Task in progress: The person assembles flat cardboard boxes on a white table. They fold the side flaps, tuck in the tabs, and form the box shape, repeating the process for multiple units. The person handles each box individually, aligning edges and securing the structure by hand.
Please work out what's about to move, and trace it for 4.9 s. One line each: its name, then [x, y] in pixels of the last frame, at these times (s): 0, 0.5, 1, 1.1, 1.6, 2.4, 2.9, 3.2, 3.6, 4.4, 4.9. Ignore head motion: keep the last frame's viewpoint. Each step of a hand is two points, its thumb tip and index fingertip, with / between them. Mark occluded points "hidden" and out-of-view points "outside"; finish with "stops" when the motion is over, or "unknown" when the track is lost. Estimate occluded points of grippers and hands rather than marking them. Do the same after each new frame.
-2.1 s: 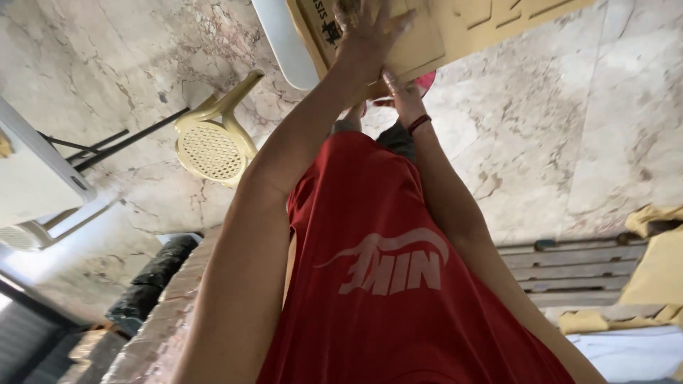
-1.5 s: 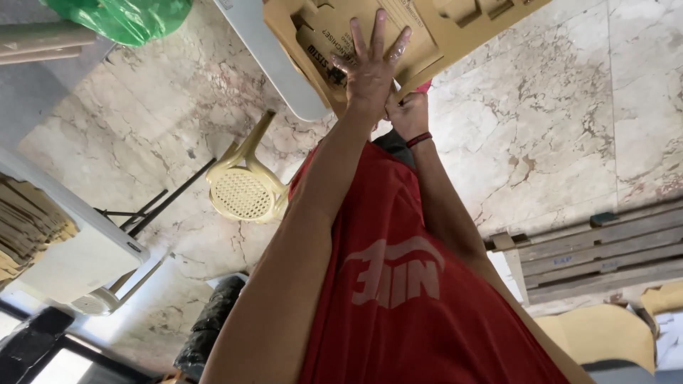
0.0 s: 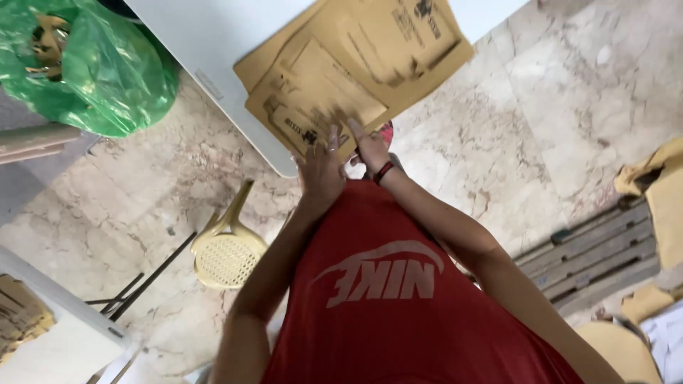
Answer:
die-cut cardboard sheet frame: [357, 69] [380, 65] outside [375, 6] outside [361, 56] [355, 63] [355, 57] [386, 10] outside outside
printed flat cardboard box blank: [317, 105] [335, 115] stops
left hand: [345, 171]/[333, 129] [346, 146]/[345, 133] [290, 85]/[291, 59] [285, 75]/[283, 49] [301, 86]/[292, 80] [299, 121]/[276, 115] [293, 131]/[279, 124] [286, 138]/[283, 130] [315, 101]/[296, 103] outside outside
right hand: [349, 123]/[352, 141] [445, 102]/[436, 70] outside outside outside [454, 26]/[462, 13] [456, 32]/[464, 27] [456, 12]/[465, 16] outside outside outside

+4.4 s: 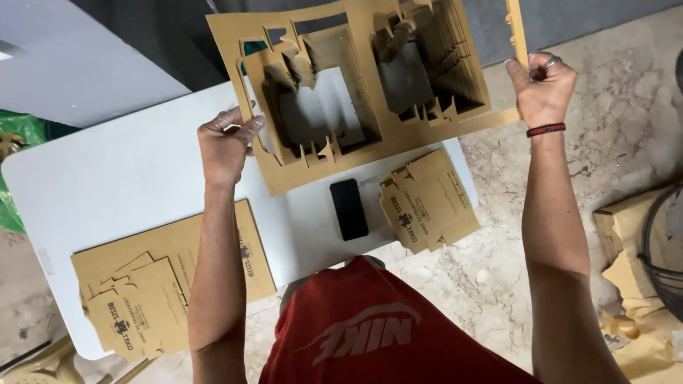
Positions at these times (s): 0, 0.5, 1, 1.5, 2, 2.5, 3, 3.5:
die-cut cardboard sheet frame: [368, 85] [372, 82] [368, 87] [367, 93] [372, 105] hidden hidden hidden
stack of cardboard offcut frames: [368, 77] [368, 77] [370, 91] [369, 96] [373, 108] [332, 145] stops
printed flat cardboard box blank: [137, 315] [137, 315] [137, 315] [137, 315] [137, 315] [142, 325] [161, 303] [171, 320]
left hand: [261, 118]/[244, 135] [327, 178]/[305, 118] [314, 187]/[315, 140] [288, 131]/[247, 111] [271, 133]/[249, 118] [194, 294]/[162, 296] [141, 327]/[106, 329] [144, 353]/[136, 346]
right hand: [506, 62]/[519, 71] [473, 105]/[489, 70] [463, 128]/[462, 115] [479, 79]/[491, 78] [467, 78]/[479, 79] [355, 230]/[347, 223] [178, 306]/[184, 278] [186, 288]/[199, 279]

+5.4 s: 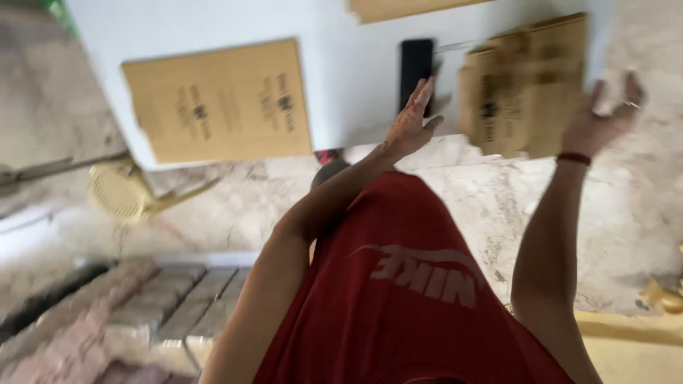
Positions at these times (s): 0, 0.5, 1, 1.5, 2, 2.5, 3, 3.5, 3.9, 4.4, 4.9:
printed uncut cardboard sheet: [219, 102] [202, 103] [230, 108] [214, 110] [216, 115] [197, 107] [204, 102] [203, 102] [201, 105] [197, 99] [195, 103]
left hand: [438, 122]/[428, 83] [175, 107]/[160, 81] [164, 78]/[164, 64] [147, 85]/[147, 70] [154, 72]/[149, 66] [158, 80]/[162, 65] [219, 63]/[227, 50] [244, 51]/[251, 39] [243, 66]/[248, 56] [236, 67]/[234, 33] [282, 122]/[255, 79]
right hand: [596, 86]/[619, 79] [313, 150]/[324, 143] [327, 135]/[335, 140] [310, 132]/[334, 142] [299, 132]/[323, 141] [297, 135]/[314, 134] [299, 136]/[316, 133] [297, 135]/[315, 133] [291, 139]/[311, 133] [266, 141]/[278, 150] [271, 138]/[285, 156]

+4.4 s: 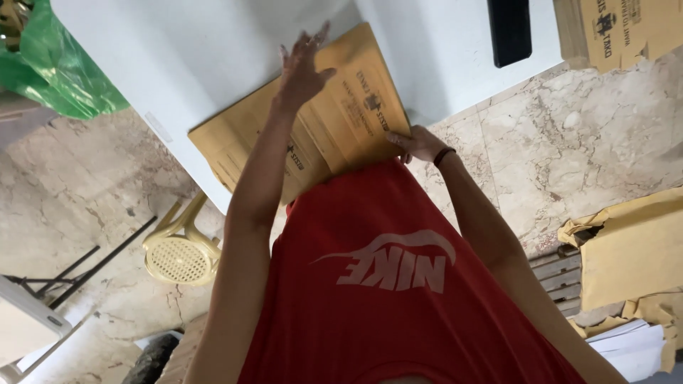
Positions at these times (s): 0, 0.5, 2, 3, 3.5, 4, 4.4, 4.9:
printed uncut cardboard sheet: [307, 119] [298, 125] [300, 128] [296, 125] [301, 137] [303, 157] [325, 148] [326, 152]
left hand: [335, 70]/[328, 32] [380, 113]/[338, 79] [354, 130]/[373, 92] [341, 126]/[363, 93] [305, 119]/[313, 104] [267, 135]/[240, 105] [281, 129]/[271, 97] [323, 131]/[375, 126]
right hand: [386, 138]/[389, 144] [380, 134]/[400, 147] [351, 78]/[368, 93] [363, 101]/[381, 101] [380, 144]/[398, 155] [390, 194]/[401, 195] [420, 164]/[433, 163] [339, 185]/[337, 181]

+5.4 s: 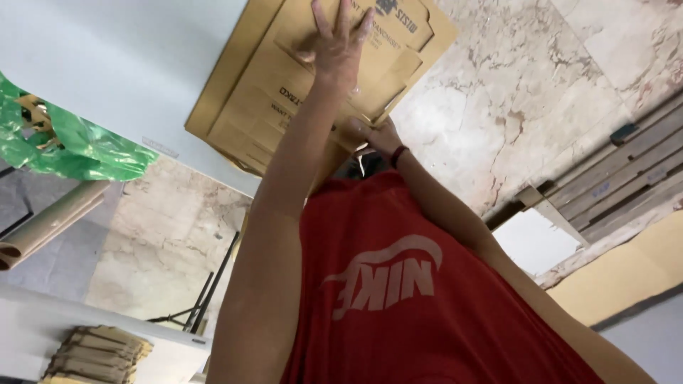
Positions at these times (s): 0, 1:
left hand: [330, 75]/[372, 12] [366, 60]/outside
right hand: [350, 125]/[352, 119] [408, 56]/[401, 63]

